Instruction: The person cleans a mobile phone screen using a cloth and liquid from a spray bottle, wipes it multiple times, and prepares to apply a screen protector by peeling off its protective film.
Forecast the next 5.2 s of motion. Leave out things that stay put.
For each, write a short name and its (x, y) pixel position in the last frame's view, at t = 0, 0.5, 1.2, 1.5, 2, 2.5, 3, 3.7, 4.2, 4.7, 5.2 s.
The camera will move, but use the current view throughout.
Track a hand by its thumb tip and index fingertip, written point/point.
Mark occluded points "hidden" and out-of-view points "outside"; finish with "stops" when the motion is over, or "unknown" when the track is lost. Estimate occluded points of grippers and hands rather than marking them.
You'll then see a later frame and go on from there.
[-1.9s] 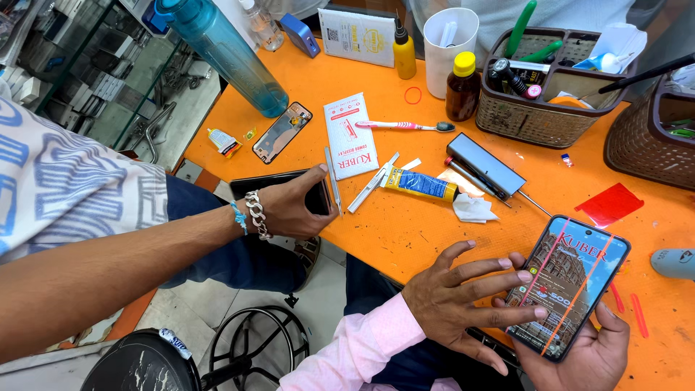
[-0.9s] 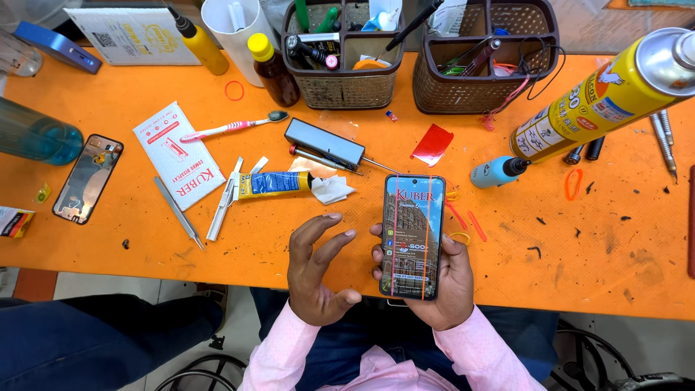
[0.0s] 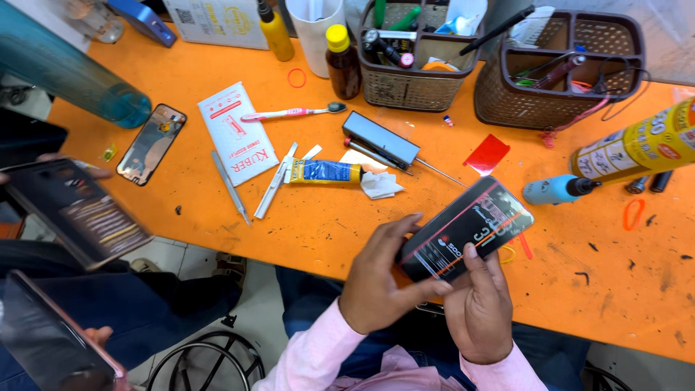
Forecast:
phone wrapped with rubber bands: (465, 235) (426, 236) (413, 231) (404, 234) (404, 234) (407, 236) (408, 235) (385, 225) (359, 202) stops
black phone with rose-gold frame: (57, 339) (57, 339) (57, 339) (57, 339) (57, 339) (306, 208) (306, 210) (288, 199) (315, 228) (438, 258) (459, 257)
left hand: (444, 290)/(415, 217) (406, 276)/(402, 209) (404, 265)/(395, 205) (408, 302)/(399, 249) (319, 288)/(303, 260) (314, 233)/(333, 199) (299, 239)/(317, 187) (294, 230)/(291, 167) (315, 275)/(299, 194) (459, 277)/(420, 211) (411, 233)/(476, 237)
right hand: (474, 250)/(465, 225) (504, 260)/(488, 225) (518, 265)/(495, 227) (520, 275)/(513, 238) (478, 284)/(484, 249) (422, 272)/(425, 218) (427, 264)/(418, 202) (394, 256)/(395, 199) (361, 233)/(366, 175) (456, 255)/(454, 231) (479, 241)/(476, 216)

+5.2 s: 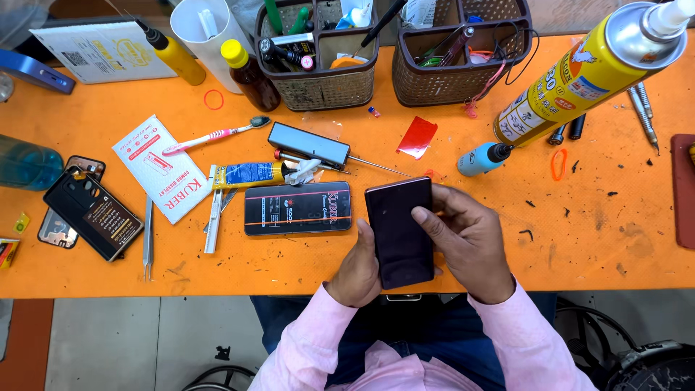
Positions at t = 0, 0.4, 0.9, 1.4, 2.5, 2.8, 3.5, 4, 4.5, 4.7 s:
black phone with rose-gold frame: (401, 234) (393, 232) (393, 234) (393, 233) (393, 232) (397, 234) (376, 229) stops
left hand: (354, 221)/(420, 211) (347, 219)/(419, 214) (348, 229)/(418, 216) (351, 227)/(421, 218) (351, 228)/(420, 220) (352, 229)/(425, 223) (338, 219)/(396, 216) (351, 216)/(391, 216) (366, 212)/(354, 175) (369, 212)/(354, 175)
right hand: (419, 214)/(413, 191) (416, 200)/(427, 179) (418, 197)/(428, 184) (421, 193)/(424, 185) (420, 191)/(425, 180) (424, 193)/(429, 183) (404, 280)/(406, 267) (397, 288)/(401, 275) (404, 288)/(406, 277) (406, 287)/(409, 277)

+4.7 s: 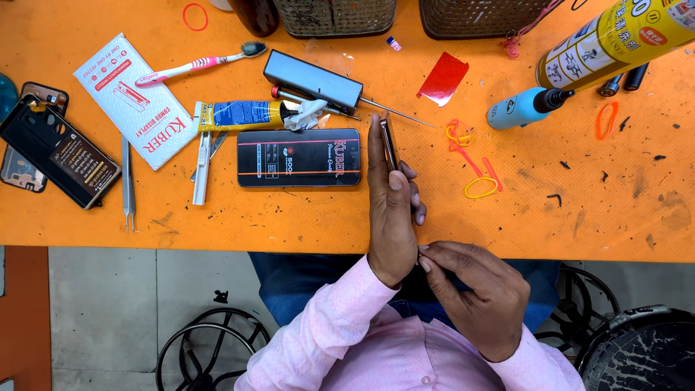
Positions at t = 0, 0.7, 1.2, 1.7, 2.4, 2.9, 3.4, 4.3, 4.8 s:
black phone with rose-gold frame: (399, 187) (400, 188) (402, 187) (403, 188) (402, 188) (401, 187) (402, 187) (415, 210) (408, 209)
left hand: (393, 174)/(371, 123) (397, 173)/(374, 122) (401, 170)/(377, 121) (398, 174)/(376, 126) (399, 176)/(379, 128) (395, 176)/(376, 127) (395, 174)/(377, 127) (396, 195)/(426, 141) (361, 223)/(421, 178)
right hand: (427, 258)/(431, 247) (430, 258)/(431, 247) (427, 258)/(431, 247) (430, 260)/(431, 248) (428, 262)/(434, 254) (428, 264)/(428, 253) (425, 263)/(429, 252) (452, 207)/(467, 189) (454, 183)/(458, 160)

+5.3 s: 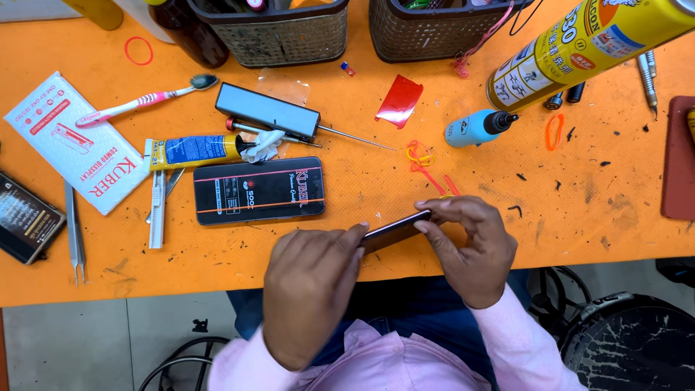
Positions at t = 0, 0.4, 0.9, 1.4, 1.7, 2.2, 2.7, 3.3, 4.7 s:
black phone with rose-gold frame: (369, 241) (371, 249) (374, 257) (377, 257) stops
left hand: (360, 254)/(360, 227) (388, 250)/(382, 226) (384, 263)/(385, 237) (386, 267)/(389, 243) (387, 268)/(390, 246) (387, 268)/(390, 245) (386, 270)/(391, 246) (386, 270)/(391, 246) (385, 264)/(388, 238)
right hand: (421, 225)/(447, 204) (428, 234)/(442, 231) (441, 247)/(444, 241) (445, 249)/(448, 243) (439, 251)/(444, 244) (446, 252)/(448, 244) (449, 253)/(446, 245) (445, 249)/(447, 244) (440, 242)/(455, 237)

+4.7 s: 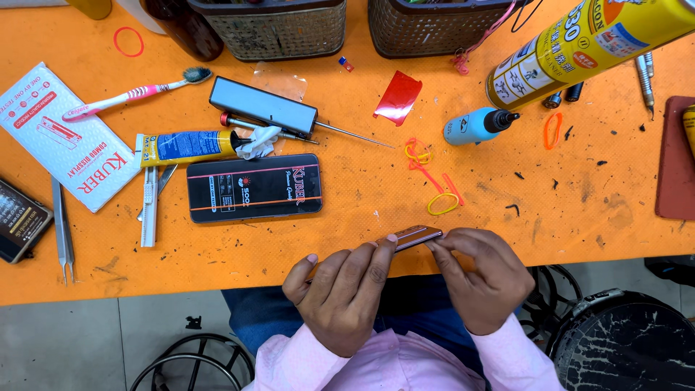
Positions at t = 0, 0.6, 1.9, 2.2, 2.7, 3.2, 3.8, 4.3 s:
black phone with rose-gold frame: (374, 252) (388, 234) (380, 214) (381, 213) (378, 212) (379, 213) (379, 214) (385, 219)
left hand: (380, 263)/(383, 237) (395, 266)/(368, 232) (414, 256)/(389, 181) (416, 257)/(392, 188) (412, 257)/(384, 184) (413, 260)/(385, 186) (412, 259)/(384, 186) (425, 270)/(400, 196)
right hand: (434, 240)/(450, 235) (416, 237)/(402, 203) (410, 233)/(409, 217) (409, 229)/(411, 217) (408, 235)/(406, 221) (407, 230)/(404, 219) (410, 233)/(401, 224) (413, 230)/(409, 221)

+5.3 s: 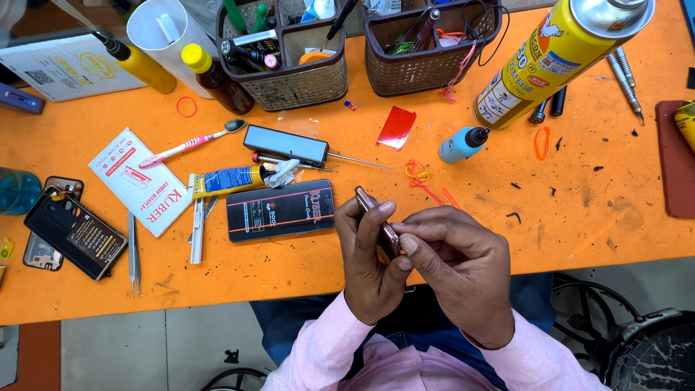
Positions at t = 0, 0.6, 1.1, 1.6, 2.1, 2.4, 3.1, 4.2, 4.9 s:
black phone with rose-gold frame: (379, 225) (381, 228) (381, 230) (389, 226) (379, 223) (357, 223) (339, 238) (310, 228) (307, 231)
clear plastic screen film: hidden hidden hidden hidden (394, 224) (376, 228) (370, 240) (406, 246) (495, 235)
left hand: (409, 261)/(386, 204) (409, 269)/(387, 207) (405, 271)/(387, 207) (413, 271)/(393, 210) (389, 270)/(363, 183) (355, 265)/(356, 181) (304, 252)/(340, 181) (256, 226)/(294, 174) (245, 223)/(288, 176)
right hand: (409, 243)/(403, 230) (406, 245)/(406, 231) (403, 253)/(407, 238) (416, 244)/(417, 229) (412, 231)/(417, 209) (396, 228)/(403, 208) (404, 249)/(416, 234) (456, 265)/(457, 227) (569, 239)/(564, 218)

